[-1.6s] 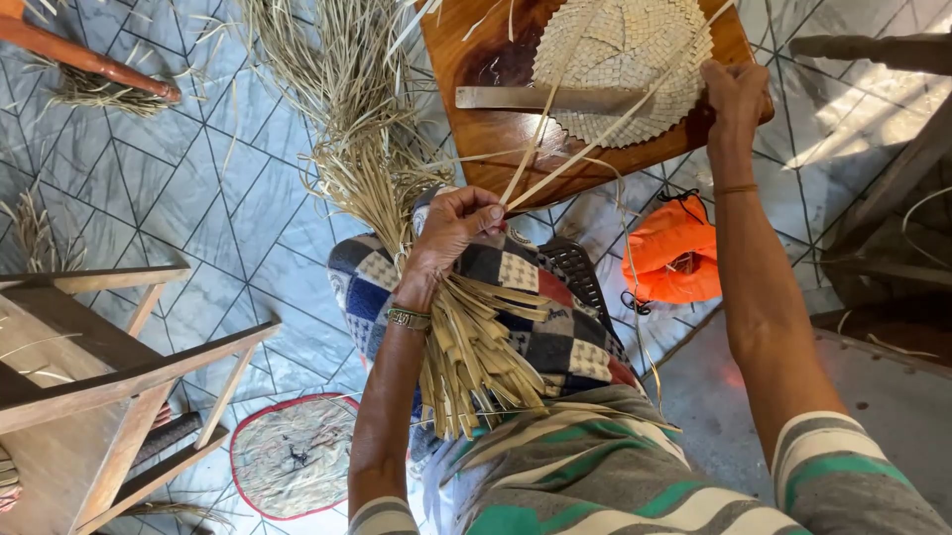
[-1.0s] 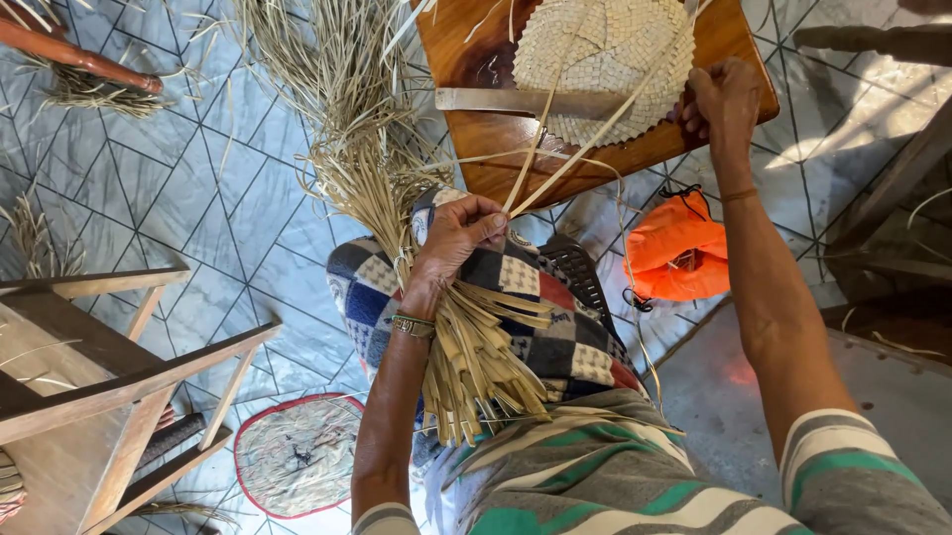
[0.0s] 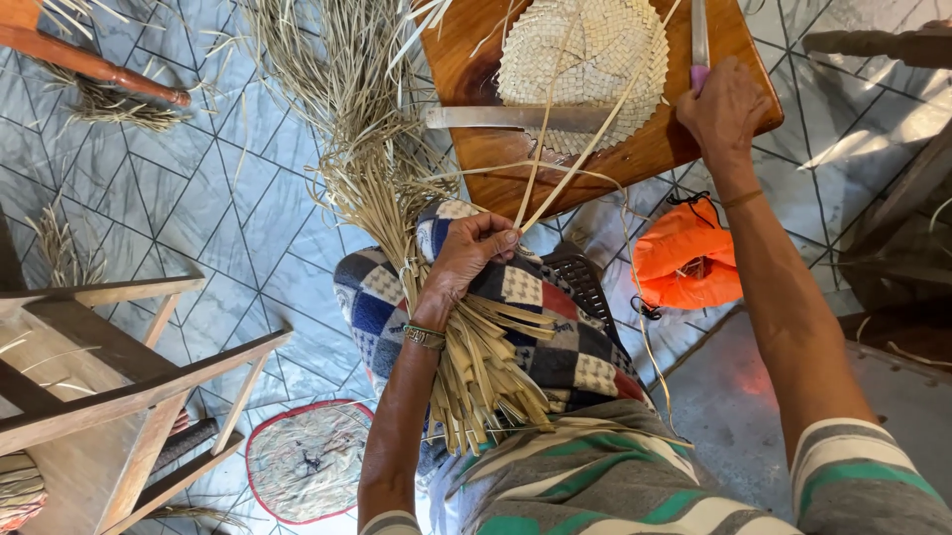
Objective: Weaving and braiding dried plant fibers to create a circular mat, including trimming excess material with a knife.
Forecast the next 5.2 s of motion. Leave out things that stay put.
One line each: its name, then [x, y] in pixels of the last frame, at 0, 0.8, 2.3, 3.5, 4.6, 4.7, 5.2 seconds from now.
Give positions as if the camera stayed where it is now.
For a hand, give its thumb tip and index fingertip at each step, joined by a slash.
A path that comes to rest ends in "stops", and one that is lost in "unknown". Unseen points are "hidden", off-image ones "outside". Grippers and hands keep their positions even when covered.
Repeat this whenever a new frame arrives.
purple-handled knife: [699, 56] outside [579, 167] [677, 198] [724, 133] [727, 129] [701, 49]
dried palm strip: [586, 152] [587, 166] [586, 164] [561, 36] outside stops
left hand: [516, 235]/[518, 234] [518, 227]/[519, 229] [583, 174]/[584, 174] [406, 58]/[400, 62] [729, 24]/outside [729, 18]/outside [734, 4]/outside
right hand: [698, 91]/[714, 89] outside [580, 169]/[582, 198] [672, 217]/[671, 228] [718, 173]/[716, 172] [727, 141]/[733, 138] [699, 77]/[707, 47]

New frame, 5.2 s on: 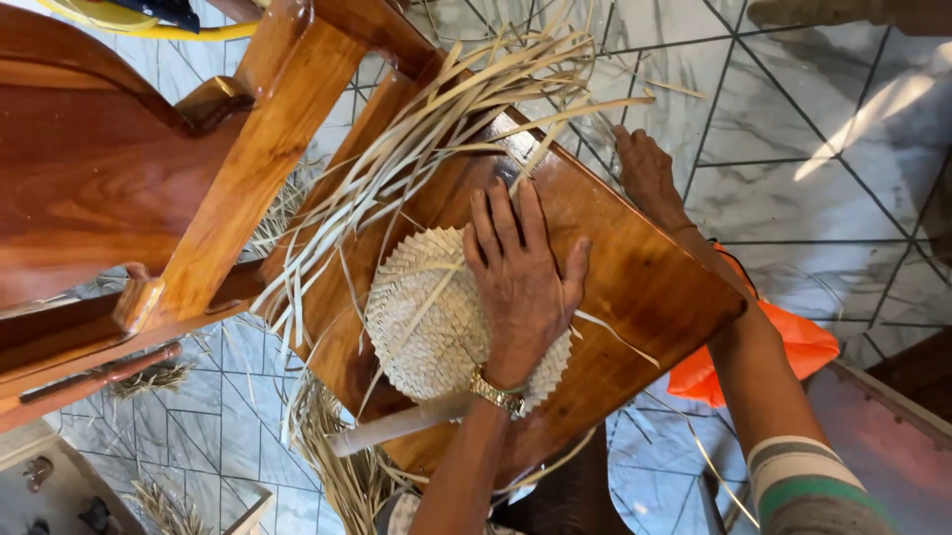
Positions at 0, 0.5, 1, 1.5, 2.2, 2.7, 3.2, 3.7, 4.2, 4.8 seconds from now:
purple-handled knife: [613, 134] [589, 117] [578, 113] [580, 103] [620, 129] [648, 146] [705, 239] [654, 192] [718, 216] [449, 329]
left hand: [586, 237]/[524, 182] [580, 231]/[522, 175] [582, 229]/[522, 175] [579, 224]/[521, 172] [587, 219]/[527, 169] [592, 218]/[531, 167] [587, 217]/[528, 168] [585, 213]/[527, 165] [574, 219]/[521, 167] [552, 269]/[510, 215]
right hand: [626, 163]/[618, 130] [608, 149]/[604, 132] [590, 153]/[581, 130] [603, 136]/[584, 108] [680, 266]/[692, 229] [658, 155]/[658, 156] [704, 247]/[716, 254] [683, 208]/[694, 206] [753, 225]/[760, 237] [504, 308]/[506, 326]

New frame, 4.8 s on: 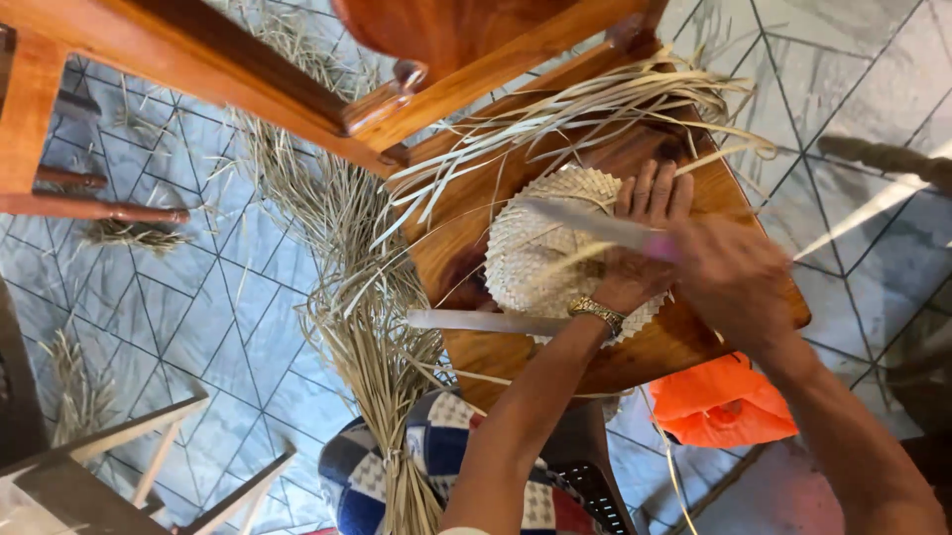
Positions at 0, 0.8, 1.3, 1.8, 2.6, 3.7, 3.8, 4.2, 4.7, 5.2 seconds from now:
purple-handled knife: [625, 233] [712, 221] [719, 204] [711, 205] [728, 238] [517, 166] [514, 162] [527, 169] [573, 204] [538, 270]
bunch of loose split palm strips: [573, 111] [573, 111] [574, 141] [571, 162] [556, 207] [534, 259] [529, 260] [508, 272] [500, 290] [489, 301]
dried palm strip: hidden hidden hidden hidden hidden [474, 187] [471, 195] [499, 202] [489, 207] [531, 268]
left hand: [703, 225]/[686, 177] [634, 218]/[608, 107] [631, 180]/[603, 107] [572, 164]/[597, 139] [567, 194]/[568, 200] [501, 264]/[510, 266] [497, 265]/[507, 269] [469, 280]/[484, 284] [457, 290]/[474, 294] [490, 335]/[471, 296]
right hand: [684, 227]/[681, 239] [686, 230]/[680, 232] [684, 226]/[678, 228] [680, 227]/[676, 229] [700, 249]/[691, 259] [538, 177]/[560, 180] [526, 171]/[558, 176] [552, 164]/[576, 175] [614, 189]/[628, 214] [567, 297]/[570, 291]

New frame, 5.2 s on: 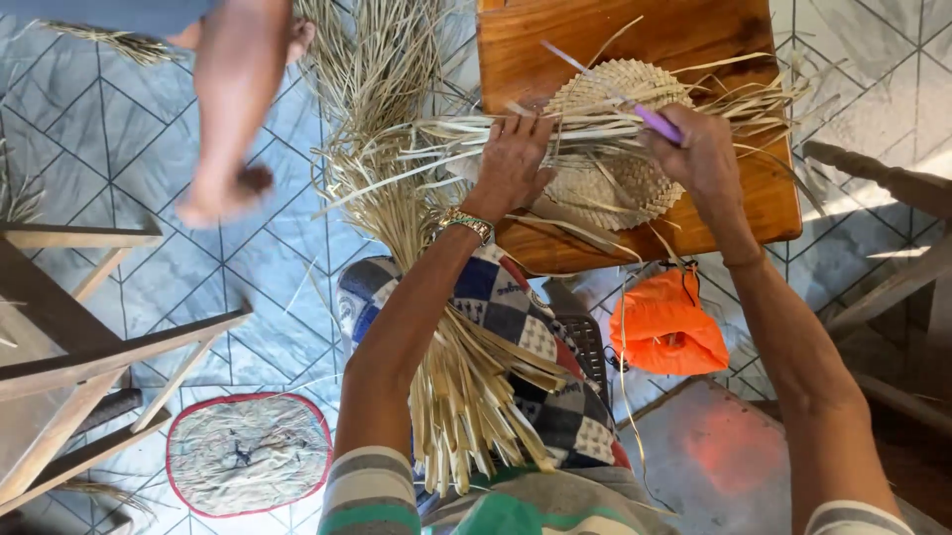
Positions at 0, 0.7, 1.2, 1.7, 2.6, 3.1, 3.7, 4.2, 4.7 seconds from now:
purple-handled knife: [631, 107] [653, 217] [680, 364] [626, 400] [671, 491] [719, 406] [663, 390] [699, 377] [721, 385]
bunch of loose split palm strips: [573, 128] [431, 161] stops
dried palm strip: [625, 104] [621, 209] [597, 271] [644, 355] [643, 456] [755, 482] [748, 438] [703, 425] [686, 409]
left hand: [548, 175]/[550, 125] [625, 200]/[630, 196] [594, 306]/[589, 293] [614, 373]/[616, 365] [633, 459]/[644, 465] [718, 497]/[742, 478] [705, 426]/[705, 422] [701, 380]/[694, 376] [699, 380]/[685, 380]
right hand: [647, 140]/[652, 134] [638, 257]/[645, 253] [652, 374]/[648, 353] [624, 383]/[606, 398] [661, 468]/[653, 505] [740, 367]/[730, 374] [648, 383]/[643, 382] [673, 373]/[666, 371] [684, 373]/[675, 362]

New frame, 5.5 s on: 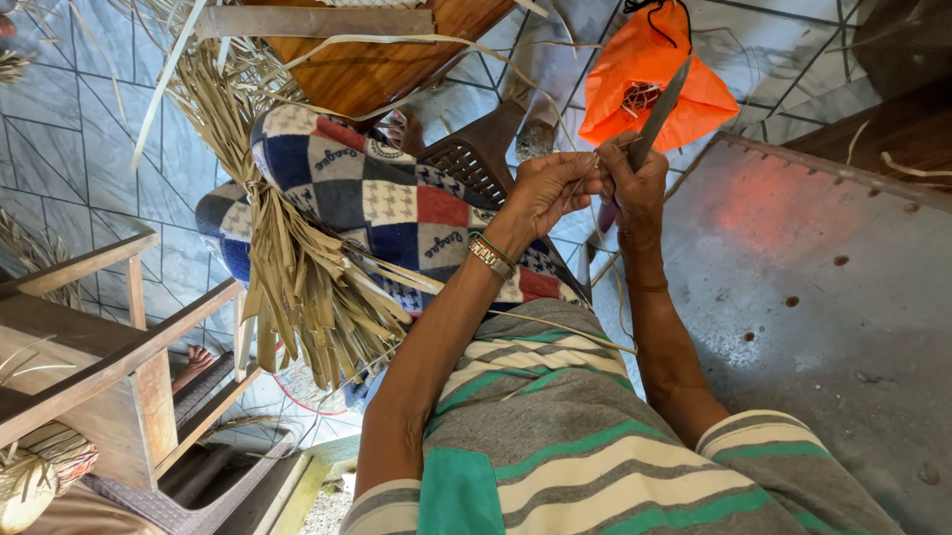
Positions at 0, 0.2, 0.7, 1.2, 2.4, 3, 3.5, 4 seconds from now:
purple-handled knife: [646, 141] [665, 138] [679, 117] [653, 180] [243, 14] outside stops
dried palm strip: [595, 201] [597, 209] [604, 200] [501, 137] [392, 290] [352, 435] [319, 452] [198, 433]
left hand: [594, 157]/[592, 160] [590, 162]/[589, 158] [579, 167]/[585, 159] [602, 318]/[612, 309] [378, 370]/[384, 382] [330, 467]/[342, 453] [259, 470]/[265, 469] [92, 500]/[116, 492]
right hand: [605, 141]/[601, 162] [636, 124]/[631, 147] [676, 103]/[673, 104] [669, 155]/[670, 166] outside [366, 416]/[348, 386] [360, 436]/[374, 442] [415, 376]/[431, 384]

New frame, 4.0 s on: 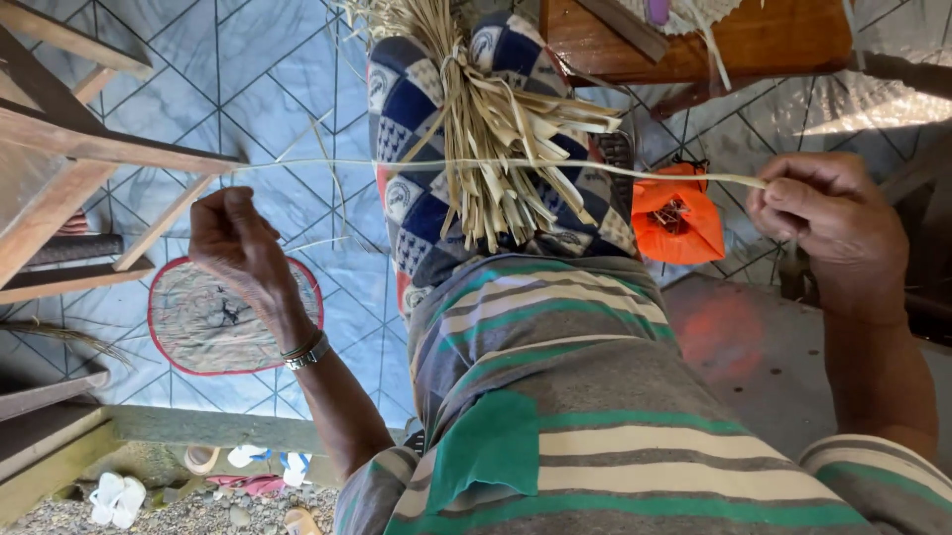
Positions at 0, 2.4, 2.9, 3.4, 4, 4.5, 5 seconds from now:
dried palm strip: [498, 163] [800, 192] [719, 130] [697, 66] [745, 137] [682, 31] [668, 7]
left hand: [232, 188]/[251, 200] [718, 171]/[713, 175] [662, 123]/[647, 124] [594, 92]/[597, 108] [561, 166]/[597, 149] [439, 44]/[456, 49] [384, 39]/[394, 39]
right hand: [767, 190]/[752, 210] [847, 199]/[831, 199] unknown

